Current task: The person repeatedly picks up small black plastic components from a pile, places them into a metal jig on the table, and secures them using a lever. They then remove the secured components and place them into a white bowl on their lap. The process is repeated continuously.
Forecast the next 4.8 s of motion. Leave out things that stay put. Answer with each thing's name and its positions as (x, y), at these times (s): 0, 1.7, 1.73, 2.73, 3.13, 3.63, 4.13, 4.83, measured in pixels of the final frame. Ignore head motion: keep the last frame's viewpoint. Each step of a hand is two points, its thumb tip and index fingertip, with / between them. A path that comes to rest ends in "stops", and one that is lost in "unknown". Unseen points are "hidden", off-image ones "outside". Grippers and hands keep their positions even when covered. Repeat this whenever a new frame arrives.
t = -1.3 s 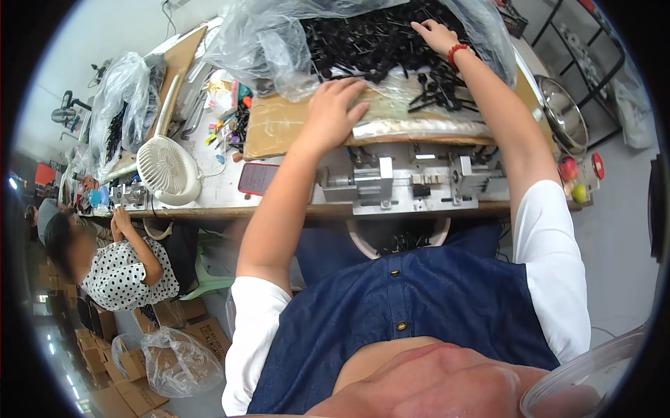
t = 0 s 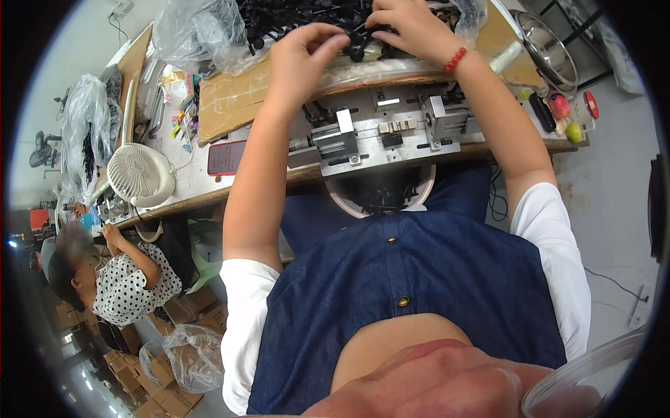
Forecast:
black plastic stem part: (374, 31) (398, 132) (395, 132) hidden hidden hidden hidden hidden
black plastic stem part: hidden hidden hidden hidden (406, 134) (389, 126) hidden hidden
left hand: (339, 40)/(336, 34) (347, 58)/(333, 51) (346, 54)/(331, 48) (400, 154)/(403, 139) (298, 59)/(291, 54) (303, 79)/(305, 64) (398, 156)/(398, 143) (310, 56)/(312, 45)
right hand: (376, 31)/(376, 25) (409, 159)/(403, 149) (407, 159)/(401, 149) (370, 39)/(372, 38) (414, 160)/(413, 148) (396, 154)/(395, 142) (418, 39)/(418, 32) (404, 159)/(402, 151)

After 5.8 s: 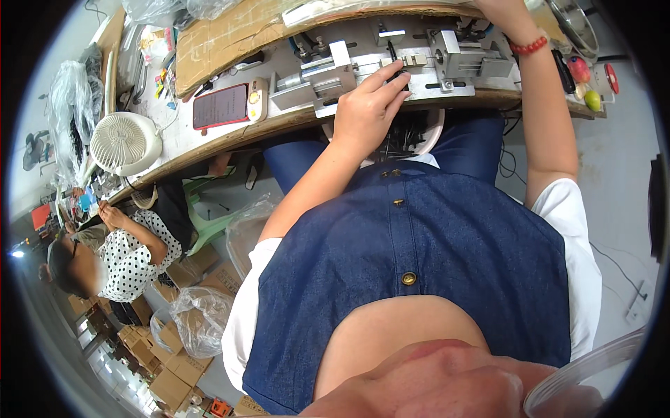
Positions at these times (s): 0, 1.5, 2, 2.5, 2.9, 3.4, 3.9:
black plastic stem part: hidden hidden (412, 69) (395, 63) hidden hidden hidden
left hand: (407, 94)/(409, 79) (402, 94)/(405, 80) outside outside outside (407, 97)/(405, 82) (401, 84)/(397, 64)
right hand: outside outside (424, 98)/(422, 85) (408, 95)/(403, 83) outside outside (430, 71)/(429, 52)

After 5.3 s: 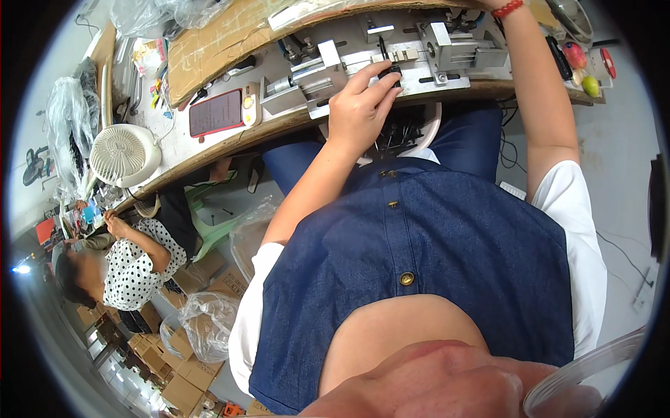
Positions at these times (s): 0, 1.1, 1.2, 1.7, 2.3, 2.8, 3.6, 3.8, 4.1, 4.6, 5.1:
black plastic stem part: hidden hidden hidden (389, 62) (392, 64) (394, 104) hidden hidden hidden hidden hidden
black plastic stem part: hidden hidden hidden hidden (432, 31) (385, 58) hidden hidden hidden hidden hidden
left hand: (398, 91)/(399, 75) outside outside (398, 92)/(398, 78) (398, 98)/(401, 85) (395, 135)/(398, 118) (144, 125)/(139, 126) (166, 89)/(162, 81) (134, 119)/(127, 117) outside (345, 71)/(342, 57)
right hand: outside (396, 88)/(396, 74) (397, 84)/(398, 69) outside (439, 60)/(433, 40) (403, 87)/(396, 76) (577, 55)/(574, 50) (543, 46)/(543, 44) (542, 17)/(544, 13) outside (399, 97)/(393, 82)

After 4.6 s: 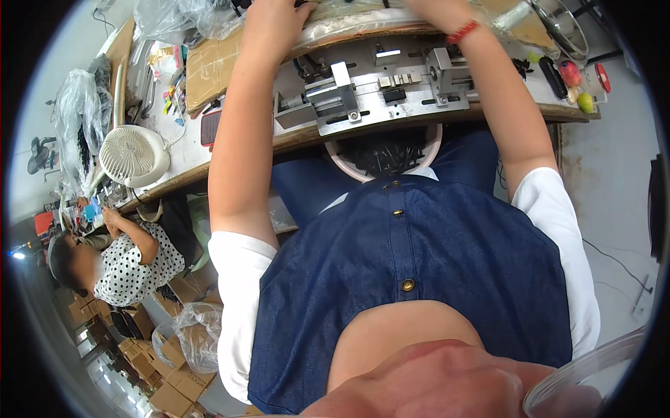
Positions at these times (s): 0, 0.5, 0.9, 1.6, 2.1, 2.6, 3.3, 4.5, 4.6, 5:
black plastic stem part: hidden (350, 73) (359, 83) (396, 81) (394, 77) hidden hidden hidden hidden hidden
black plastic stem part: hidden hidden hidden hidden (421, 49) (396, 81) hidden hidden hidden hidden
left hand: (313, 4)/outside (358, 90)/(356, 77) (372, 111)/(370, 91) (407, 112)/(405, 99) (405, 108)/(403, 87) outside (404, 116)/(406, 103) outside outside outside
right hand: outside (405, 117)/(401, 103) (403, 111)/(405, 96) outside (428, 80)/(430, 59) (409, 113)/(401, 100) outside (412, 112)/(406, 101) (409, 111)/(405, 99) outside

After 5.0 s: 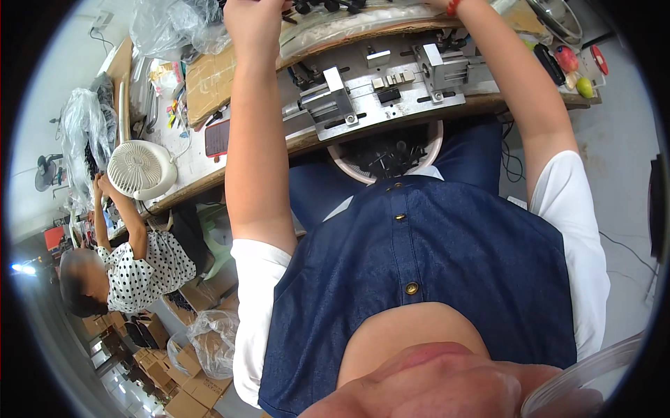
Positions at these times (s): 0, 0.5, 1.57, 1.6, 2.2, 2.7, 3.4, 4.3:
left hand: outside (395, 115)/(394, 101) (345, 8)/outside (345, 10)/outside (393, 113)/(392, 101) (381, 82)/(381, 61) outside (393, 112)/(395, 96)
right hand: outside outside (398, 110)/(391, 99) (396, 109)/(391, 97) outside outside (393, 112)/(391, 101) outside

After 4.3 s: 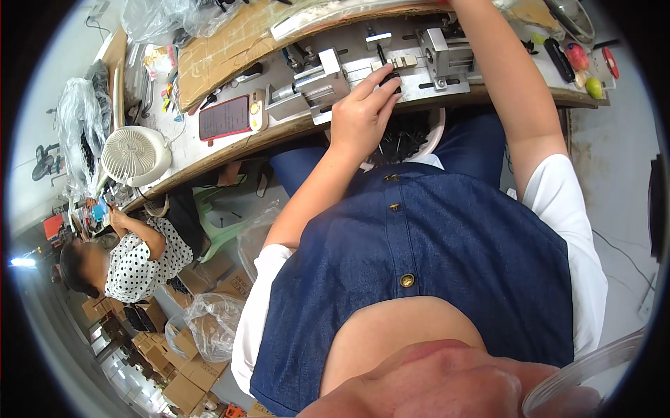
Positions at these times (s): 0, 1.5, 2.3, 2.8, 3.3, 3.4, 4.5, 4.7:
black plastic stem part: hidden hidden hidden hidden hidden hidden (300, 6) (376, 64)
left hand: (396, 96)/(399, 79) (395, 98)/(395, 86) outside outside (399, 100)/(399, 86) (400, 95)/(400, 83) (308, 12)/(306, 2) (377, 81)/(376, 62)
right hand: outside outside (408, 96)/(398, 83) (401, 85)/(392, 68) outside outside (393, 71)/(388, 55) outside

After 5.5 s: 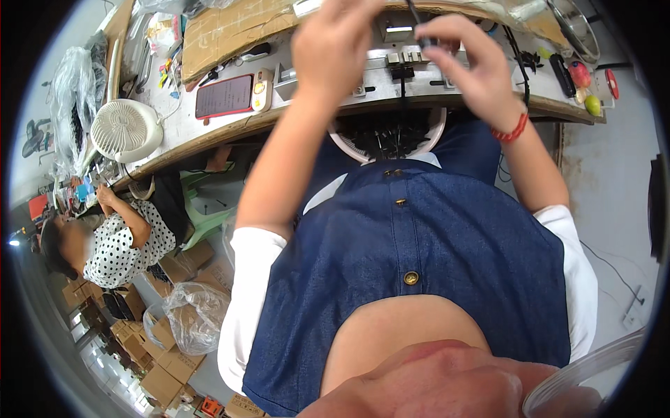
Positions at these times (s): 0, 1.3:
left hand: (369, 16)/(376, 2) (407, 92)/(408, 78)
right hand: (428, 55)/(421, 33) outside

